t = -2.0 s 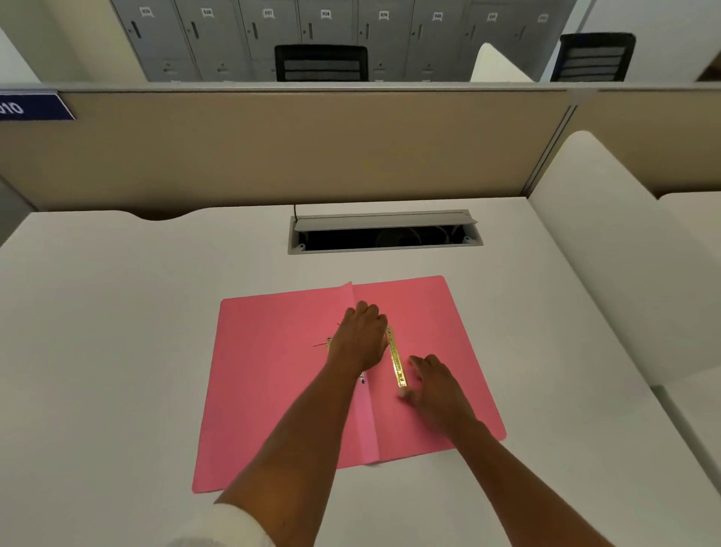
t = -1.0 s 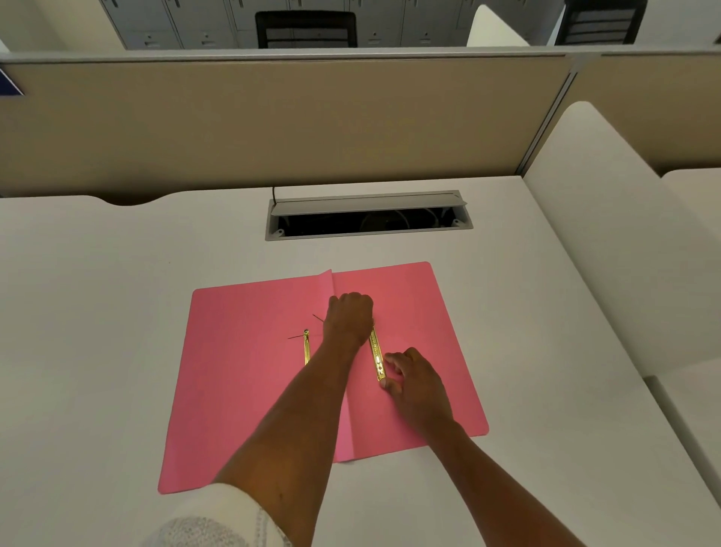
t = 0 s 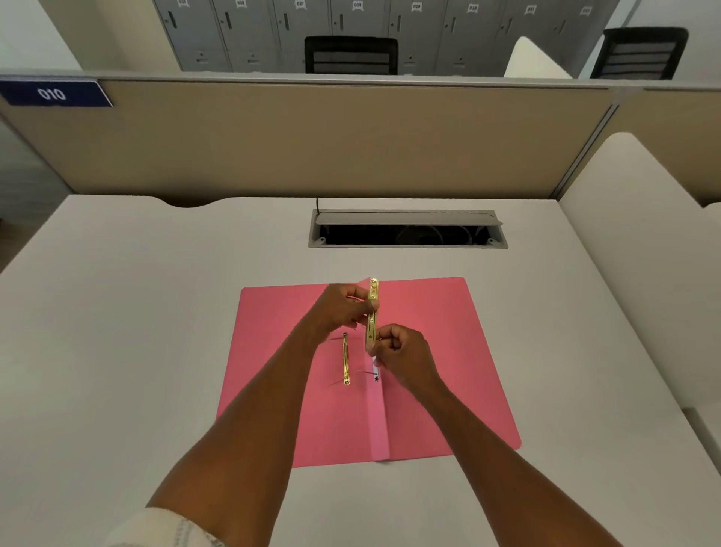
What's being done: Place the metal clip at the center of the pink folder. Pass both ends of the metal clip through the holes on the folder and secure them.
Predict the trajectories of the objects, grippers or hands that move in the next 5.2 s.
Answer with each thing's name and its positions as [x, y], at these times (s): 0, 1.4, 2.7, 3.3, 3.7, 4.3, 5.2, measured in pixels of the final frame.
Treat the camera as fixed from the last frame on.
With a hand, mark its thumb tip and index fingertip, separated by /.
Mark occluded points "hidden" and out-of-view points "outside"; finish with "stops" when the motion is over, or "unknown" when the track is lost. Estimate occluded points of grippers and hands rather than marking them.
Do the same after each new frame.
gold metal clip bar: [372, 315] [350, 343] [352, 344] [352, 345] [354, 344] [355, 345] [359, 348]
left hand: [378, 305]/[373, 306] [349, 353]/[349, 360] [351, 354]/[351, 361] [352, 355]/[352, 360] [352, 356]/[352, 360] [353, 357]/[354, 361] [358, 358]/[358, 362]
right hand: [376, 350]/[369, 346] [365, 376]/[356, 373] [366, 374]/[356, 373] [380, 343]/[373, 334] [358, 331]/[351, 326] [361, 333]/[353, 329] [361, 341]/[361, 350]

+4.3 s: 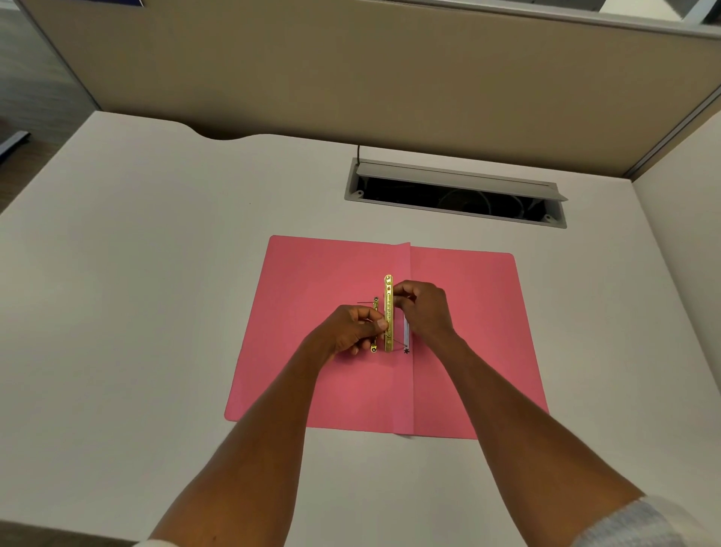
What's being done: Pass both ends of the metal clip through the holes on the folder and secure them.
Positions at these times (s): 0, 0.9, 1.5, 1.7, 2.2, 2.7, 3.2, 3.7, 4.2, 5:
gold metal clip bar: [389, 312] [394, 317] [411, 325] stops
left hand: [385, 324]/[386, 329] [391, 326]/[391, 331] [393, 331]/[392, 333] [392, 331]/[392, 333] [404, 337]/[406, 314] [415, 341]/[414, 312] stops
right hand: [396, 300]/[387, 294] [396, 309]/[395, 318] [407, 324]/[415, 330] [408, 324]/[418, 330] [413, 330]/[423, 333] [418, 326]/[424, 327] [411, 291]/[408, 288] [411, 289]/[408, 286] [417, 288]/[418, 286] [421, 289]/[421, 288]

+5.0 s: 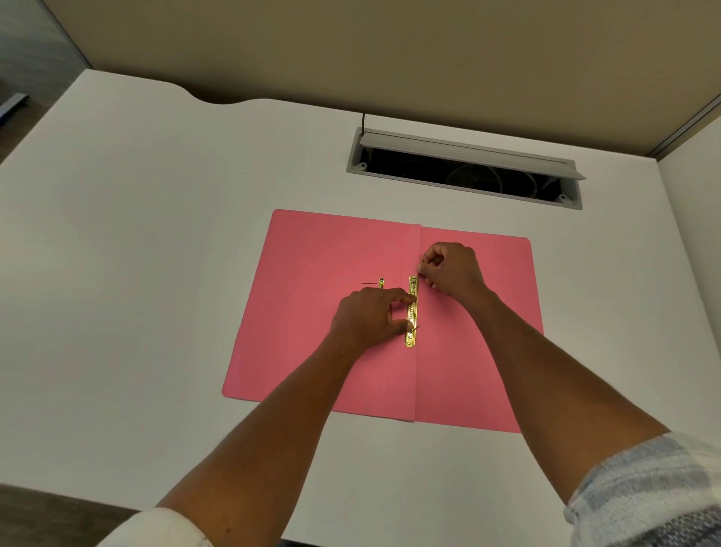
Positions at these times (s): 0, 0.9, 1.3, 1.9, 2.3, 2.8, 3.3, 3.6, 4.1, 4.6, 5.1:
right hand: [422, 269]/[423, 267] [412, 269]/[414, 265] [419, 265]/[418, 264] [425, 333]/[418, 323] [424, 335]/[420, 331] [428, 349]/[414, 340] [421, 349]/[411, 341] [425, 349]/[413, 342] [426, 348]/[416, 343] [426, 346]/[418, 343] [423, 349]/[412, 341]

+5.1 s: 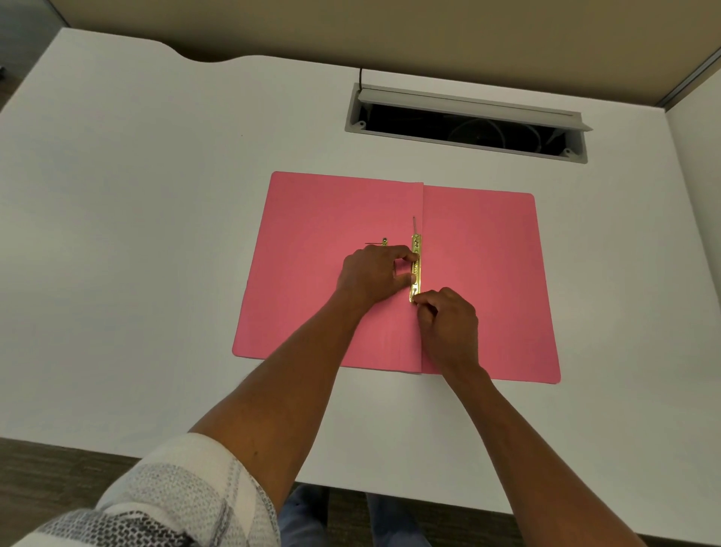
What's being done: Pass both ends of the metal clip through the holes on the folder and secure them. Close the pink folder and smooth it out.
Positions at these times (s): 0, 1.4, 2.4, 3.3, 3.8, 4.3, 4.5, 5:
left hand: [415, 274]/[413, 256] [421, 285]/[417, 257] [422, 285]/[415, 257] [418, 284]/[417, 255] [334, 259]/[325, 235] [296, 248]/[266, 236] [291, 242]/[262, 230] [269, 216]/[254, 238]
right hand: [428, 304]/[416, 297] [432, 308]/[421, 303] [429, 312]/[421, 307] [436, 308]/[432, 298] [434, 289]/[433, 282] [432, 288]/[431, 277] [428, 298]/[435, 271] [426, 300]/[443, 268]

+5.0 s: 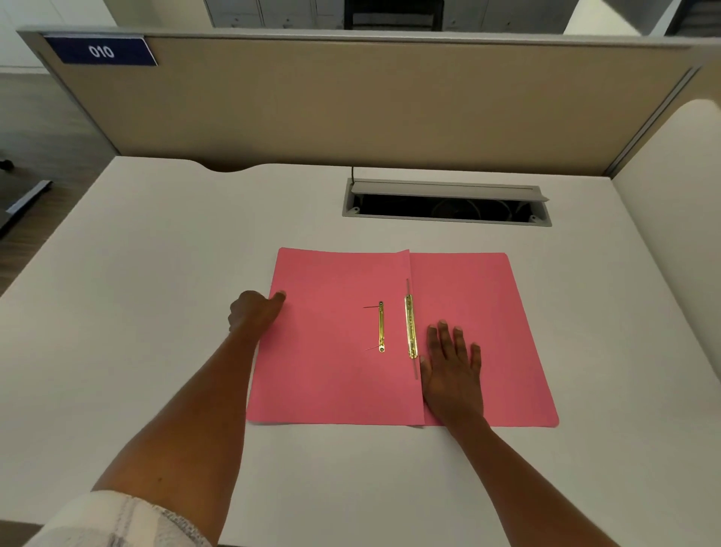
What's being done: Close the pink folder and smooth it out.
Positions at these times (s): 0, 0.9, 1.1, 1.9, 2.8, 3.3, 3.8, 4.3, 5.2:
pink folder: [399, 336] [447, 329] [467, 329] [471, 337] [440, 326] [349, 277] [280, 218] [288, 217] [287, 219]
left hand: [281, 292]/[267, 312] [393, 250]/[411, 261] [439, 288]/[425, 280] [428, 335]/[411, 305] [385, 327]/[380, 316] [289, 279]/[283, 270] [232, 217]/[229, 209] [246, 211]/[242, 207] [285, 241]/[279, 218]
right hand: [424, 356]/[437, 327] [486, 354]/[502, 330] [525, 360]/[522, 347] [535, 363]/[541, 346] [493, 343]/[513, 346] [393, 287]/[404, 275] [322, 228]/[332, 220] [327, 228]/[337, 218] [312, 243]/[333, 220]

